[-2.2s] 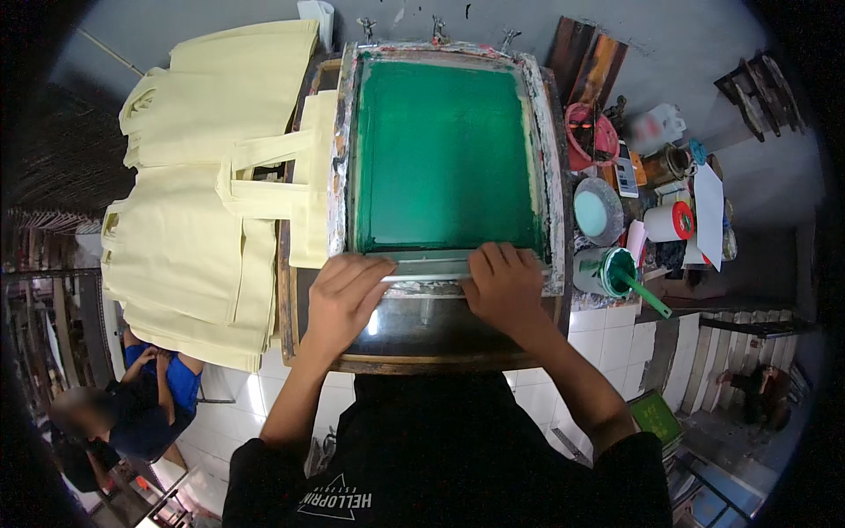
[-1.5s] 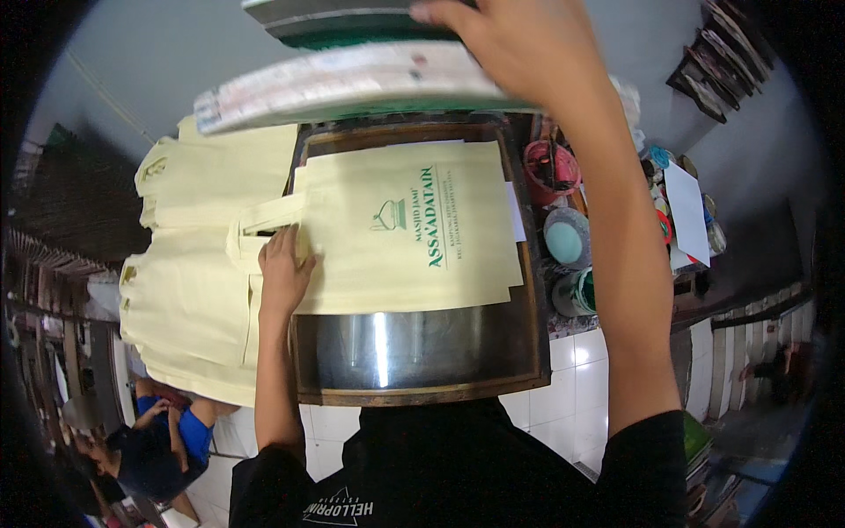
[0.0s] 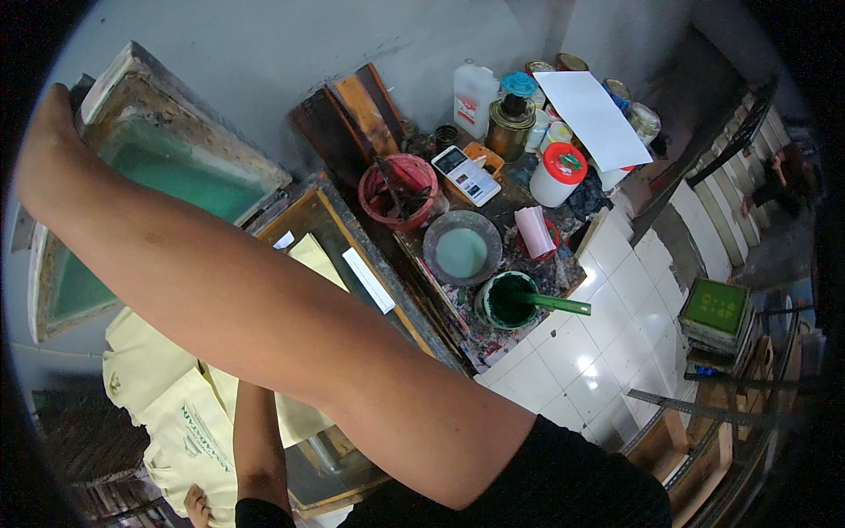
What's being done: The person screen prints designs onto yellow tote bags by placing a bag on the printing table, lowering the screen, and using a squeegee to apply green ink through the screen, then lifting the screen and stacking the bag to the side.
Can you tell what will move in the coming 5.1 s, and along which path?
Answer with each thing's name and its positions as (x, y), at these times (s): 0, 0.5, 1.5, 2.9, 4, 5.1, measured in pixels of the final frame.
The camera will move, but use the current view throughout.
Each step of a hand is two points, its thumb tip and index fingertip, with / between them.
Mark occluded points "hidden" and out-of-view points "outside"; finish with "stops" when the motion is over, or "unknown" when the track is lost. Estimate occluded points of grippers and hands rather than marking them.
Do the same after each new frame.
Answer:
screen printing frame with green mesh: (151, 197) (151, 195) (167, 212) (301, 330) (294, 336) (294, 336)
metal-handled squeegee: (80, 103) (76, 103) hidden (305, 411) (233, 246) (296, 393)
yellow tote bag: (291, 412) (296, 420) (307, 340) (233, 398) stops
left hand: (290, 312)/(280, 295) (288, 301)/(279, 283) (364, 265)/(317, 233) (342, 444)/(355, 445) (317, 451)/(333, 441) (277, 410)/(272, 402)

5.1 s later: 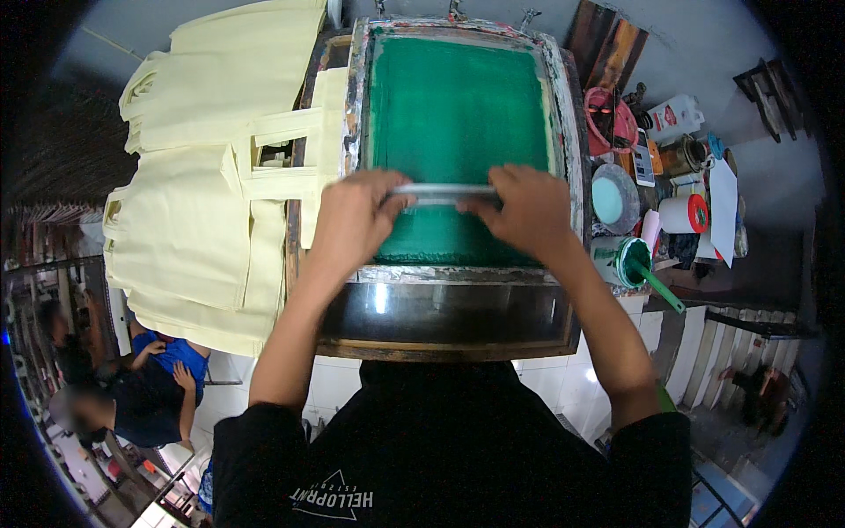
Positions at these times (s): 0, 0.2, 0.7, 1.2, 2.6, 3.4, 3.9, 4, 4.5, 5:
screen printing frame with green mesh: (459, 145) (459, 145) (480, 116) outside outside outside outside outside (485, 108) (457, 142)
metal-handled squeegee: (445, 195) (448, 245) (480, 200) hidden hidden hidden hidden hidden (505, 75) (456, 215)
yellow tote bag: (323, 152) (323, 152) (323, 152) (455, 129) (174, 385) (174, 385) (174, 385) (174, 385) (174, 385) hidden
yellow tote bag: hidden hidden hidden (464, 223) (427, 163) (424, 163) (384, 141) (375, 136) (324, 111) (324, 111)
left hand: (406, 199)/(404, 186) (405, 257)/(406, 242) (379, 262)/(253, 187) (343, 183)/(312, 157) (458, 92)/(471, 79) (556, 144)/(533, 91) unknown
right hand: (464, 207)/(503, 193) (475, 254)/(499, 240) (551, 221)/(562, 204) unknown

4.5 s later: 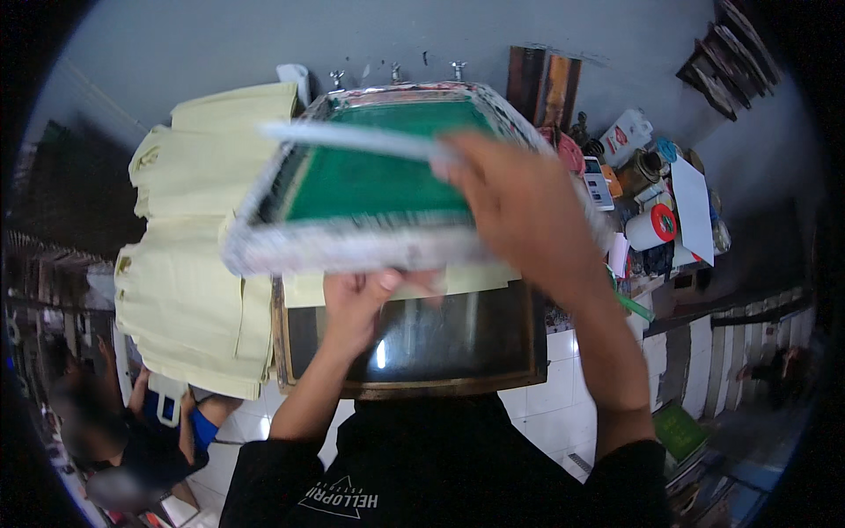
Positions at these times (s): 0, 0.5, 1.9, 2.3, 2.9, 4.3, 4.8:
screen printing frame with green mesh: (403, 172) (412, 204) (408, 208) (408, 208) (408, 208) (421, 27) (402, 30)
metal-handled squeegee: (396, 145) (407, 266) (394, 138) (397, 202) (410, 294) hidden hidden
yellow tote bag: (422, 284) (422, 284) (422, 284) (422, 284) (422, 284) (201, 280) (191, 270)
yellow tote bag: hidden hidden hidden hidden hidden (364, 226) (394, 219)
left hand: (395, 272)/(411, 246) (414, 326)/(418, 344) (370, 141)/(364, 134) (370, 205)/(361, 196) (360, 332)/(320, 280) (142, 247)/(128, 238) (488, 186)/(465, 149)
right hand: (446, 173)/(448, 146) (445, 271)/(443, 259) (409, 144)/(441, 135) (416, 209)/(450, 197) (450, 306)/(451, 294) outside outside

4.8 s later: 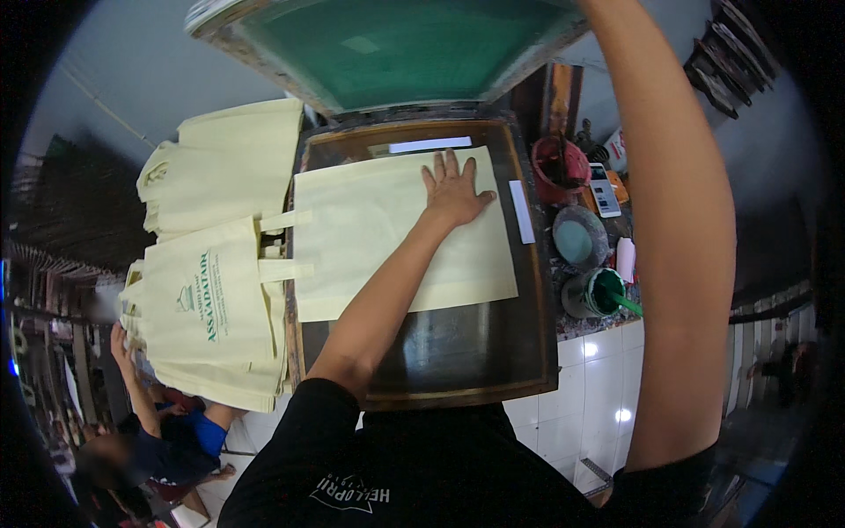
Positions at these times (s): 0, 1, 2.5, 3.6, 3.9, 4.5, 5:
screen printing frame with green mesh: (403, 46) (397, 48) (423, 219) (417, 223) (417, 223) (417, 223) (379, 125)
metal-handled squeegee: hidden hidden (411, 183) (402, 179) (405, 241) (423, 305) (372, 52)
yellow tote bag: (403, 235) (415, 228) (291, 236) (291, 236) (291, 236) (291, 236) (408, 229)
left hand: (494, 198)/(470, 161) (515, 192)/(481, 148) (417, 349)/(423, 352) (375, 182)/(368, 176) (378, 245)/(369, 235) (374, 344)/(329, 295) (293, 265)/(275, 284)
right hand: outside outside (430, 187)/(442, 173) (415, 187)/(448, 171) (426, 247)/(457, 231) (456, 311)/(464, 299) (438, 63)/(481, 40)

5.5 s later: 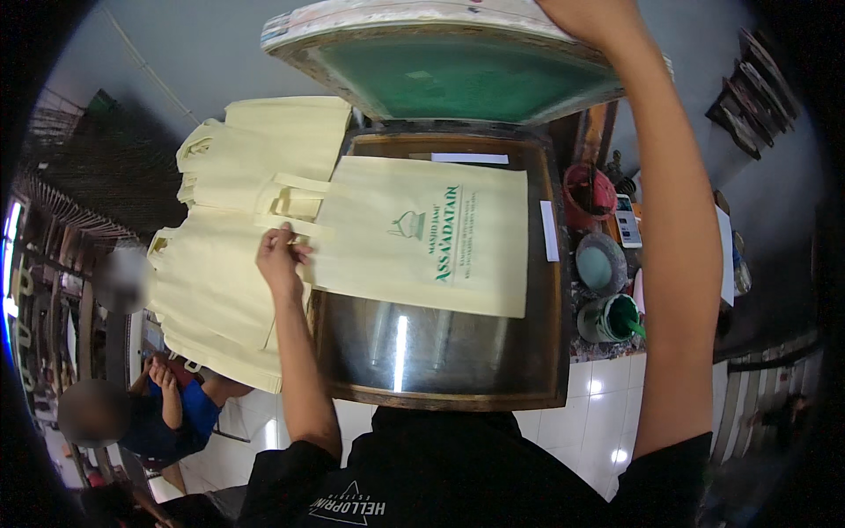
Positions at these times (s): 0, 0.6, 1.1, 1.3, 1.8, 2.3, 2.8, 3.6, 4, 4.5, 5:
screen printing frame with green mesh: (462, 69) (467, 49) (467, 55) (462, 51) (470, 46) (488, 42) (479, 46) (476, 52) (478, 60) (449, 61) (440, 55)
yellow tote bag: (422, 235) (441, 261) (439, 260) (425, 263) (252, 272) (130, 340) (130, 340) (130, 340) (130, 340) hidden hidden
small bunch of yellow tote bags: (214, 280) (214, 280) (214, 280) (214, 280) (214, 280) (214, 280) (196, 278) (214, 279) (207, 256) (419, 245) (428, 238)
left hand: (286, 223)/(288, 230) (285, 262)/(284, 285) (334, 233)/(323, 239) (327, 234)/(307, 233) (159, 259)/(142, 262) (295, 257)/(279, 250) (266, 261)/(255, 256) (271, 280)/(266, 277) (251, 237)/(252, 237) (479, 274)/(489, 240) (512, 207)/(514, 173)

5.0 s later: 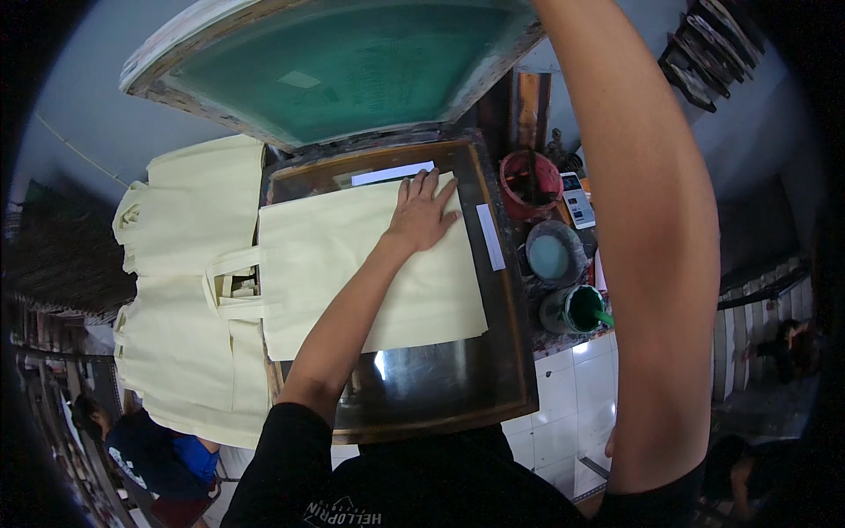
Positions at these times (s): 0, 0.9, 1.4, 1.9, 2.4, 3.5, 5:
screen printing frame with green mesh: (346, 69) (345, 70) (339, 77) (339, 83) (344, 225) (395, 259) (387, 257)
metal-handled squeegee: hidden hidden hidden hidden (329, 134) (372, 191) (389, 338)
small bunch of yellow tote bags: (370, 268) (376, 269) (377, 265) (376, 265) (280, 281) stops
left hand: (455, 213)/(451, 177) (478, 231)/(461, 187) (483, 228)/(462, 184) (482, 227)/(460, 183) (387, 272)/(392, 227) (400, 384)/(408, 386) (359, 344)/(354, 333)
right hand: outside outside outside outside (386, 157)/(416, 123) (392, 198)/(402, 182) (410, 334)/(433, 317)

